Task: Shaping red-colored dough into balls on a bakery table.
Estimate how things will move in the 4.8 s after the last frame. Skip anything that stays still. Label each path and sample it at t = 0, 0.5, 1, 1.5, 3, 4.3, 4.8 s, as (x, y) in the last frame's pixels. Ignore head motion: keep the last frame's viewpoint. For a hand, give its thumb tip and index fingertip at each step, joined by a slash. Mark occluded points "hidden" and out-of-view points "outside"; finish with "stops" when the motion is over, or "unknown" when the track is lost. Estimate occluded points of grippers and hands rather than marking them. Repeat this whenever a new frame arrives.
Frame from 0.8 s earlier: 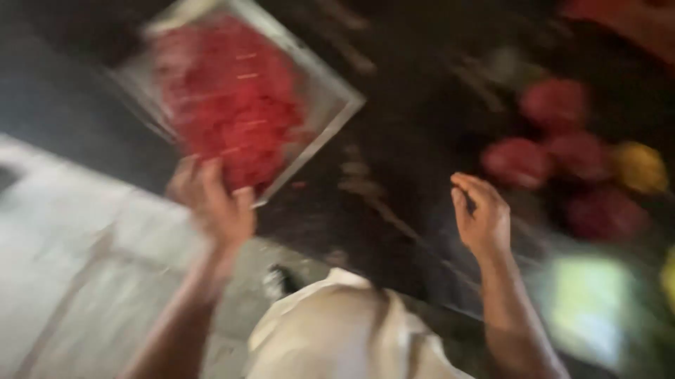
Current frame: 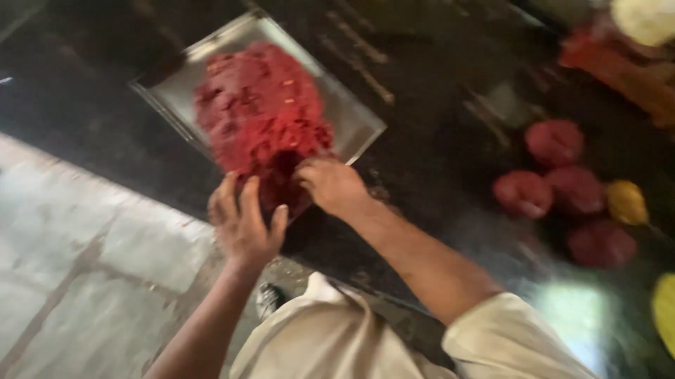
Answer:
left hand: (283, 206)/(253, 178) (280, 208)/(250, 181) (280, 208)/(254, 182) (285, 209)/(253, 178) (272, 215)/(247, 181) (279, 210)/(254, 178) (278, 213)/(252, 179)
right hand: (302, 186)/(297, 177) (495, 154)/(487, 144) (531, 180)/(530, 180) (316, 133)/(308, 112) (559, 121)/(576, 120) (311, 171)/(304, 160) (448, 118)/(431, 113)

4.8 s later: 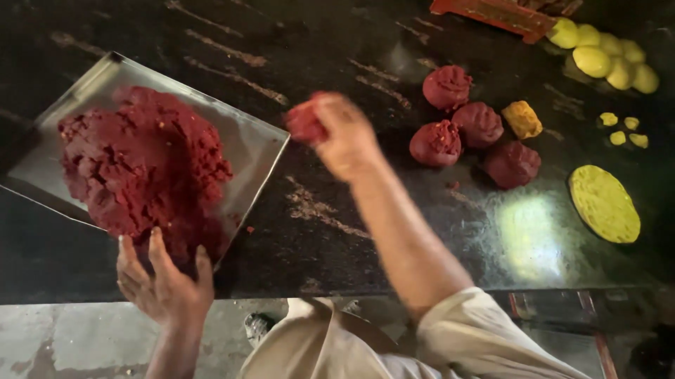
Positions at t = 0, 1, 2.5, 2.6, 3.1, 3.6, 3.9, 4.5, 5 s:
small lump of red dough: hidden hidden hidden hidden (333, 170) (611, 123) (518, 148) hidden hidden
left hand: (201, 251)/(156, 231) (199, 247)/(158, 230) (202, 257)/(154, 242) (201, 258)/(155, 242) (201, 250)/(161, 230) (185, 247)/(151, 232) (185, 249)/(149, 238) (183, 247)/(150, 234) (195, 243)/(139, 233)
right hand: (323, 100)/(307, 100) (469, 153)/(466, 143) (207, 212)/(202, 202) (215, 216)/(209, 207) (354, 128)/(339, 154) (560, 144)/(544, 134) (523, 144)/(512, 143) (532, 137)/(527, 141) (518, 139)/(512, 149)

